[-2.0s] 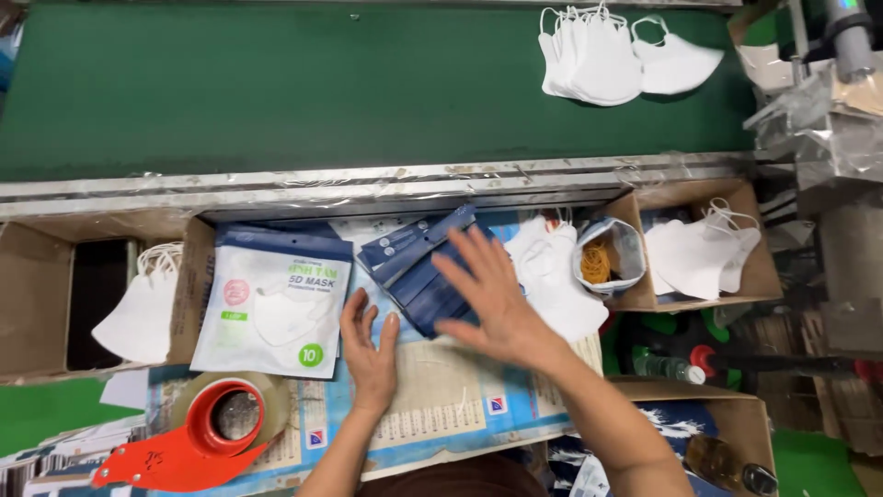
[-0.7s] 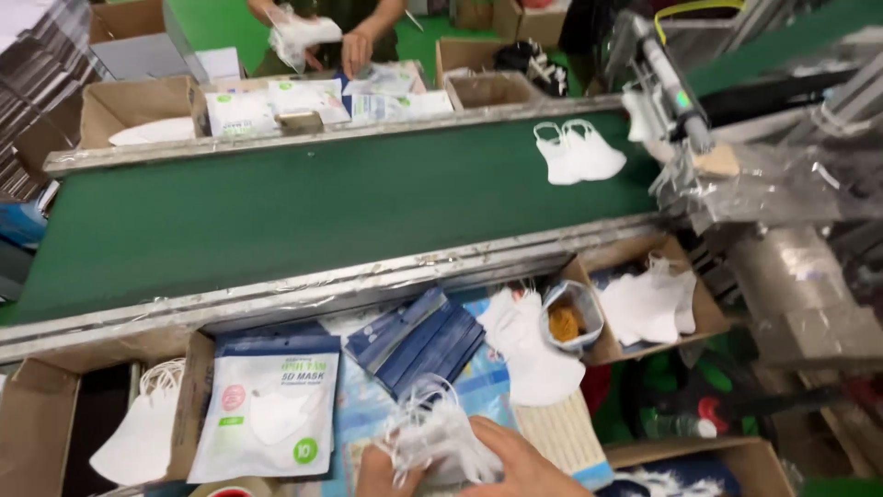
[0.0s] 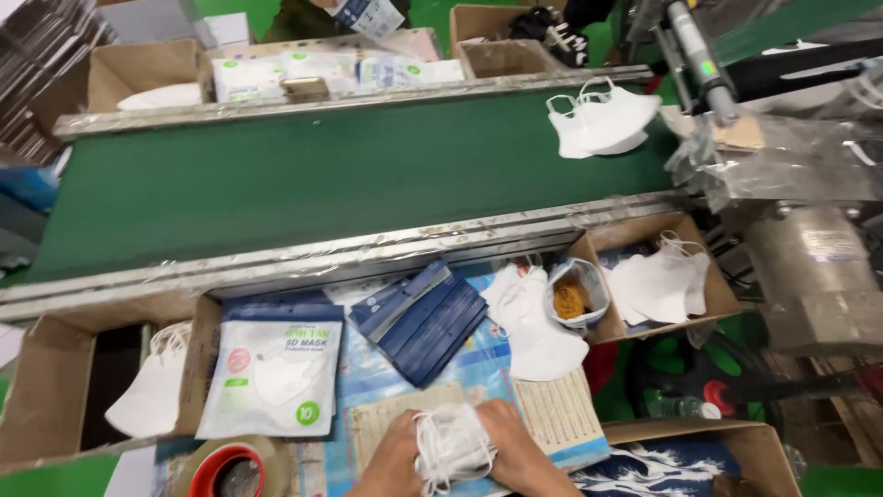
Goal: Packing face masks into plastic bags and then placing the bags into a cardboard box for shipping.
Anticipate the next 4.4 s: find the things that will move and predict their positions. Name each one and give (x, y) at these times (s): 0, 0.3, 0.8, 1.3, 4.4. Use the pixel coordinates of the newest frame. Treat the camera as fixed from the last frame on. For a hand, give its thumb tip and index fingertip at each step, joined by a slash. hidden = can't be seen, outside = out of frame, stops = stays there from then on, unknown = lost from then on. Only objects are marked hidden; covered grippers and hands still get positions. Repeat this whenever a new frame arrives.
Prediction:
stack of white face masks: (453, 442) (457, 468) (438, 490) (523, 358) (515, 394)
left hand: (442, 473)/(456, 438) (467, 467)/(463, 451) (447, 474)/(450, 433) (386, 308)/(380, 285) (429, 336)/(427, 333)
right hand: (467, 457)/(465, 419) (472, 454)/(468, 403) (473, 474)/(462, 425) (502, 383)/(496, 372) (522, 493)/(517, 476)

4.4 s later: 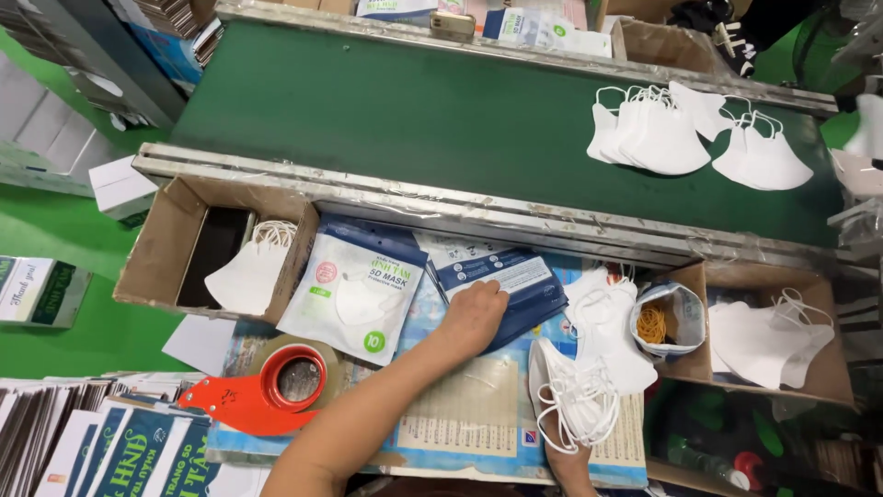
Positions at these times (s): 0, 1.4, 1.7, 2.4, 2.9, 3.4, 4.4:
stack of white face masks: (573, 398) (534, 240) (530, 251) (624, 301) (668, 386) (638, 384) (527, 441)
pile of empty mask bags: (499, 293) (493, 305) (486, 303) (439, 296) (459, 307) (484, 299) (479, 284)
white and blue mask bag: hidden hidden hidden hidden (458, 294) (484, 290) (477, 288)
left hand: (497, 310)/(496, 307) (443, 294)/(436, 296) (448, 277)/(446, 300) (481, 291)/(479, 274) (515, 307)/(515, 308) (507, 301)/(497, 282) (478, 339)/(477, 335)
right hand: (537, 491)/(537, 473) (523, 273)/(527, 246) (520, 282)/(521, 259) (596, 317)/(594, 290) (636, 392)/(641, 362) (604, 397)/(621, 367) (534, 432)/(543, 398)

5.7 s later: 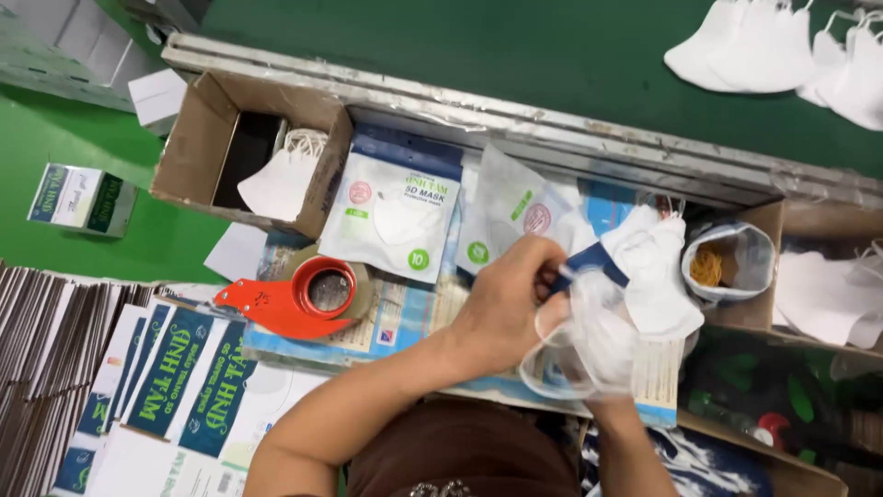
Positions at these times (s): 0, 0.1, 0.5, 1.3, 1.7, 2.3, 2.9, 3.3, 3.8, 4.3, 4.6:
stack of white face masks: (586, 338) (593, 310) hidden hidden hidden hidden hidden hidden hidden hidden hidden
white and blue mask bag: (531, 228) (549, 239) (582, 317) (543, 302) (474, 247) (397, 197) (384, 197) stops
stack of white face masks: (738, 50) (738, 50) (738, 50) (738, 50) (738, 50) (750, 59) (629, 5) (528, 306) (536, 368) (542, 407) (658, 313)
left hand: (567, 296)/(559, 264) (568, 308)/(569, 281) (588, 325)/(594, 240) (565, 270)/(551, 261) (462, 199)/(443, 168) (383, 159)/(377, 134) (490, 151)/(466, 95) (512, 325)/(523, 286) (523, 379)/(532, 336) (515, 376)/(540, 361) (517, 259)/(527, 244)
right hand: (571, 298)/(573, 277) (564, 317)/(569, 289) (603, 340)/(585, 316) (570, 315)/(582, 322) (544, 232)/(541, 228) (627, 67)/(664, 38) (655, 52)/(658, 1) (534, 355)/(552, 288) (535, 372)/(548, 327) (538, 389)/(529, 339) (632, 315)/(622, 299)

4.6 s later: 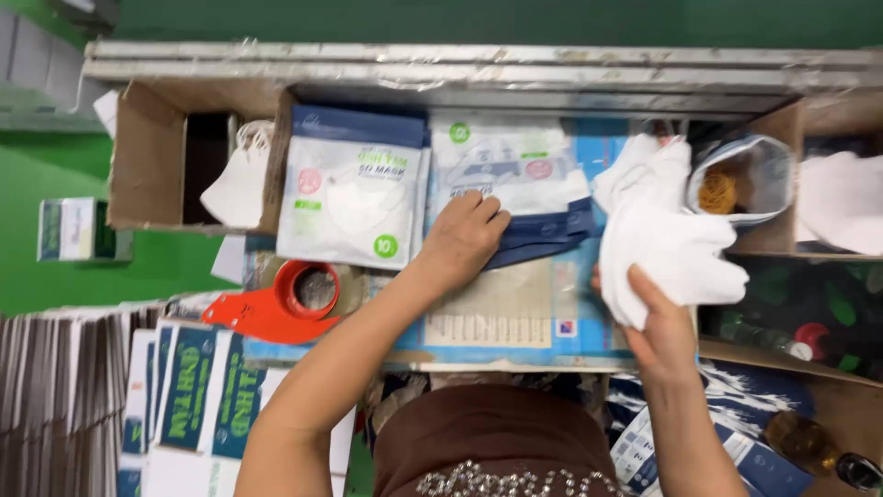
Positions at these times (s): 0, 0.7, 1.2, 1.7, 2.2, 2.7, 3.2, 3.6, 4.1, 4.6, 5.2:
stack of white face masks: (665, 262) (671, 245) (667, 233) (616, 308) (562, 382) (647, 267) (598, 244) (644, 271) (600, 264) hidden hidden
white and blue mask bag: (504, 177) (502, 172) (509, 163) (510, 172) (510, 172) (513, 163) (538, 168) (544, 195) (536, 268) (583, 311) (571, 337)
left hand: (499, 230)/(507, 213) (493, 222)/(497, 215) (509, 221)/(504, 212) (577, 339)/(593, 285) (529, 355)/(568, 340) (498, 231)/(498, 225) (532, 216)/(531, 211) (566, 273)/(559, 262) (579, 265)/(566, 222) (616, 307)/(609, 272) (604, 330)/(606, 316)
right hand: (637, 267)/(626, 248) (667, 274)/(673, 234) (663, 267)/(676, 240) (600, 320)/(628, 268) (564, 358)/(556, 309) (602, 281)/(602, 259) (554, 255)/(557, 228) (585, 271)/(589, 248) (594, 298)/(587, 274) (616, 313)/(603, 294) (600, 327)/(596, 312)

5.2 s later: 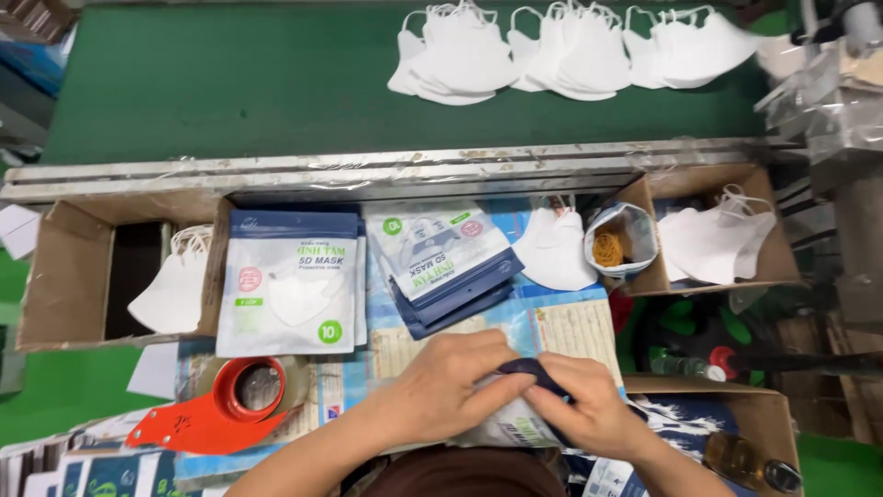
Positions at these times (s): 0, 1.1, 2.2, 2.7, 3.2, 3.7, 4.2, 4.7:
white and blue mask bag: (504, 407) (282, 299) (276, 295) stops
stack of white face masks: (450, 58) (417, 64) (457, 390) (479, 443) (484, 457) (531, 366) (552, 332) (515, 322)
white and blue mask bag: (441, 255) (441, 255) (441, 255) (441, 255) (441, 255) (441, 255) (441, 263) (399, 290)
left hand: (523, 393)/(523, 381) (239, 235)/(206, 219) (457, 412)/(448, 354) (467, 414)/(472, 382) (479, 438)/(494, 397) (457, 344)/(466, 323) (463, 310)/(462, 306) (442, 315)/(435, 309)
right hand: (527, 394)/(522, 382) (391, 113)/(409, 27) (475, 418)/(470, 390) (490, 414)/(487, 373) (490, 413)/(483, 370) (507, 380)/(503, 346) (530, 346)/(536, 311) (500, 319)/(490, 303)

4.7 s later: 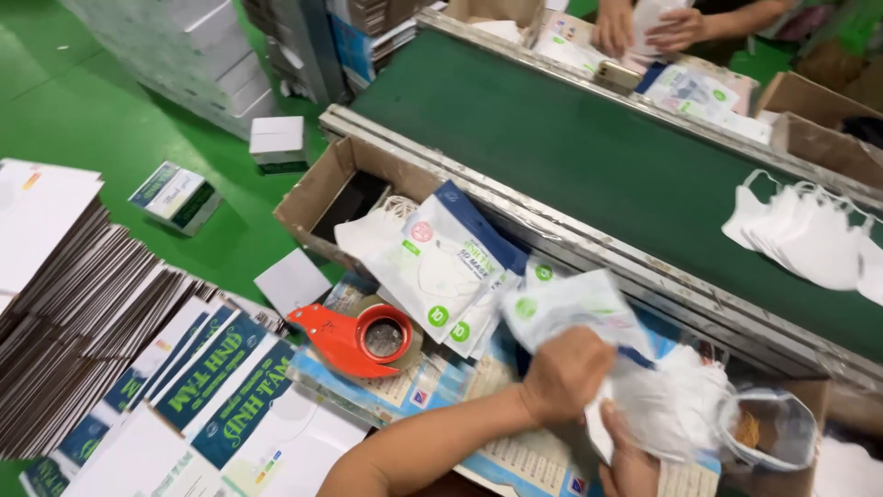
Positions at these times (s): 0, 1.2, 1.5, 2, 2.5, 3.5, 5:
white and blue mask bag: (579, 315) (590, 480) (560, 455) (468, 385) (451, 267) (407, 280) (407, 280)
white printed cardboard box: (221, 456) (221, 456) (221, 456) (221, 456) (221, 456) (203, 474) outside
left hand: (605, 357)/(602, 348) (593, 461)/(579, 450) (555, 436)/(545, 425) (468, 345)/(458, 341) (462, 270)/(424, 224) (152, 441)/(112, 416) outside
right hand: (625, 402)/(619, 383) (608, 475)/(611, 460) (580, 458)/(579, 441) (545, 442)/(548, 417) (510, 280)/(535, 257) (364, 480)/(359, 454) (239, 377)/(207, 330)

